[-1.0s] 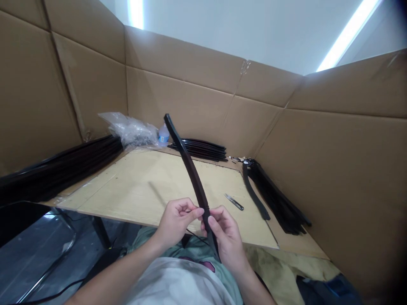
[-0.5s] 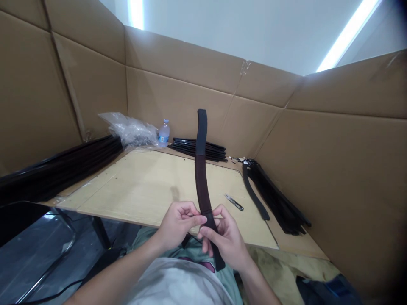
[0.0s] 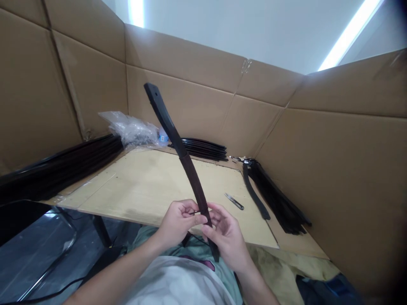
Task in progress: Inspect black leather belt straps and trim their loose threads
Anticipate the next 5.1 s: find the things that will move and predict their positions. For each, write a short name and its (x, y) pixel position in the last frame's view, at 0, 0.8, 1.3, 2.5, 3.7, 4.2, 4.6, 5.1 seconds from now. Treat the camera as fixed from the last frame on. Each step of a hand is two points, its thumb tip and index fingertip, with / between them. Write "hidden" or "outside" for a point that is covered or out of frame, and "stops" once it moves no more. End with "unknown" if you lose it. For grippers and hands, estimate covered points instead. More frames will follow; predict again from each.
long curved black strap with dark cord wrapping: (191, 173) (195, 178) (197, 179) (199, 181) (197, 183) (201, 177) (201, 173) (190, 177)
left hand: (209, 221)/(203, 217) (209, 215)/(207, 223) (207, 213)/(203, 219) (206, 212)/(201, 218) (205, 217)/(198, 218) (203, 220)/(199, 222) (202, 216)/(196, 219) (205, 218)/(199, 214)
right hand: (204, 225)/(207, 206) (215, 213)/(213, 226) (216, 209)/(207, 219) (213, 210)/(212, 222) (205, 226)/(208, 220) (214, 215)/(217, 225) (212, 216)/(215, 225) (203, 223)/(203, 202)

